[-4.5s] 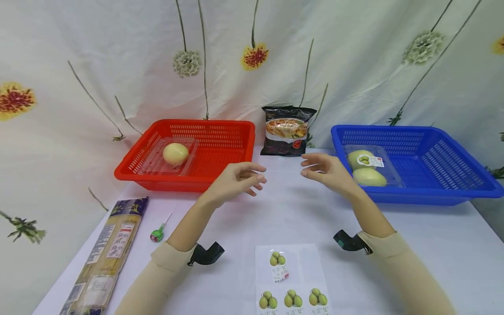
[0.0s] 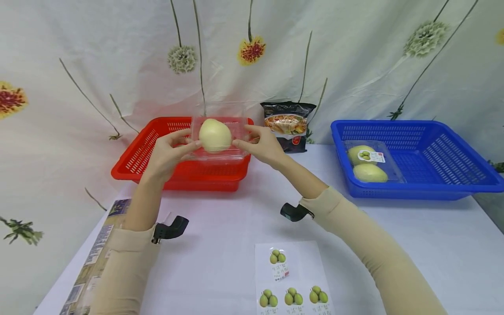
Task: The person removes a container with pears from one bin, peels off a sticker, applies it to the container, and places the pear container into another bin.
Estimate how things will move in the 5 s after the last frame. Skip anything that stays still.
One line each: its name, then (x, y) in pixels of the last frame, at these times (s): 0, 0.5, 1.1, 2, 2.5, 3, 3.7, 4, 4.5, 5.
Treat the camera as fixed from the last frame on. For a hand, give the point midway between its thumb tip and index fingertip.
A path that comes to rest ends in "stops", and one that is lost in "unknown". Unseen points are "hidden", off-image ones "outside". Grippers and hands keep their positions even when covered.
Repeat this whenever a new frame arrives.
clear plastic container with one pear: (218, 133) (240, 132) (266, 139) (286, 169) (287, 184) (286, 189) stops
left hand: (189, 136) (207, 136) (234, 144) (255, 176) (258, 188) (254, 191) (253, 189) (251, 192) (249, 196) (247, 194)
right hand: (230, 134) (251, 134) (279, 144) (298, 173) (298, 189) (295, 195) (294, 195) (304, 177) (297, 168) (304, 175)

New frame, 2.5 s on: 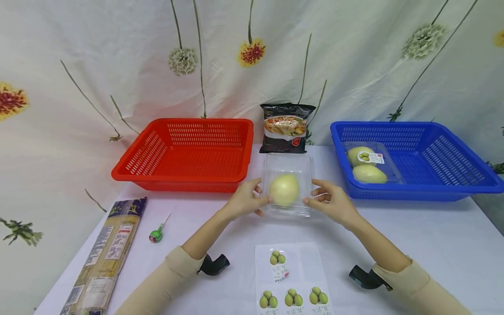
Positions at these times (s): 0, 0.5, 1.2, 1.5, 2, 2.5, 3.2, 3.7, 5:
left hand: (258, 189) (254, 192) (253, 190) (251, 193) (249, 197) (247, 195) (251, 186) (251, 188) (250, 255)
right hand: (298, 190) (295, 196) (294, 196) (304, 178) (297, 169) (304, 176) (303, 190) (303, 194) (279, 250)

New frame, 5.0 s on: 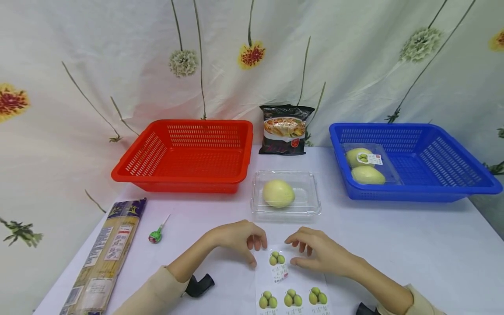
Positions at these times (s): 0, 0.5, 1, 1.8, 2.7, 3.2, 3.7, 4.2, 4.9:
pear label sticker: (278, 265) (278, 265) (278, 265) (278, 267) (280, 266) (280, 269) (281, 271) (285, 272) (291, 271)
sheet of pear stickers: (291, 282) (291, 282) (291, 282) (291, 282) (291, 282) (291, 282) (294, 282) (297, 282) (304, 280)
left hand: (249, 256) (249, 256) (250, 258) (255, 257) (255, 258) (256, 259) (258, 260) (258, 259) (262, 258)
right hand: (279, 251) (266, 262) (267, 258) (268, 253) (270, 253) (270, 260) (273, 266) (276, 270) (281, 262)

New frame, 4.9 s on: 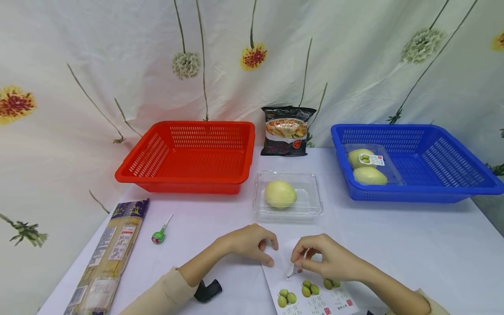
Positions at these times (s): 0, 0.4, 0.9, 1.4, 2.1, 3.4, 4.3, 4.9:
pear label sticker: (293, 271) (293, 269) (291, 275) (298, 238) (300, 219) (293, 188) stops
left hand: (264, 258) (272, 273) (267, 282) (282, 234) (286, 209) (283, 175) (281, 175) (279, 179)
right hand: (284, 262) (282, 263) (280, 263) (287, 229) (291, 212) (287, 197) (284, 194) (282, 201)

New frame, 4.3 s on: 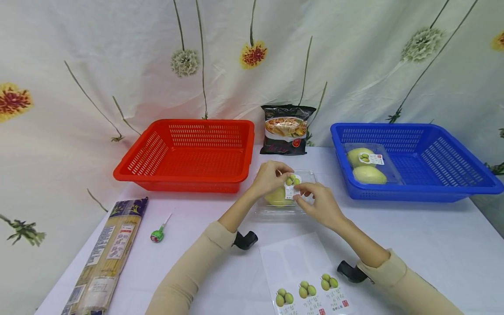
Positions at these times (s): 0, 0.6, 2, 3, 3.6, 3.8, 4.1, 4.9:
right hand: (284, 193) (281, 200) (288, 180) (287, 175) (286, 174) (287, 177) (291, 183) (296, 221)

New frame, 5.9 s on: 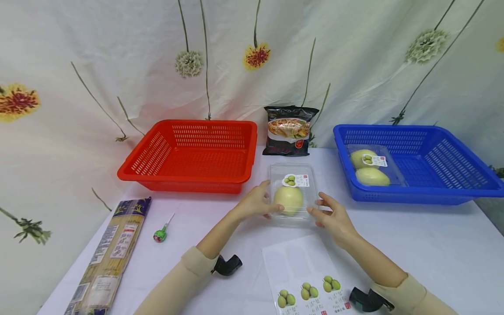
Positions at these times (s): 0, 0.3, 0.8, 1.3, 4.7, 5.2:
clear plastic container with one pear: (292, 193) (293, 192) (302, 171) (328, 147) (432, 166) (426, 168)
pear label sticker: (295, 180) (296, 179) (305, 158) (331, 132) (430, 151) (432, 161)
left hand: (267, 195) (266, 197) (272, 179) (297, 159) (412, 158) (410, 158)
right hand: (304, 201) (305, 199) (315, 182) (345, 155) unknown

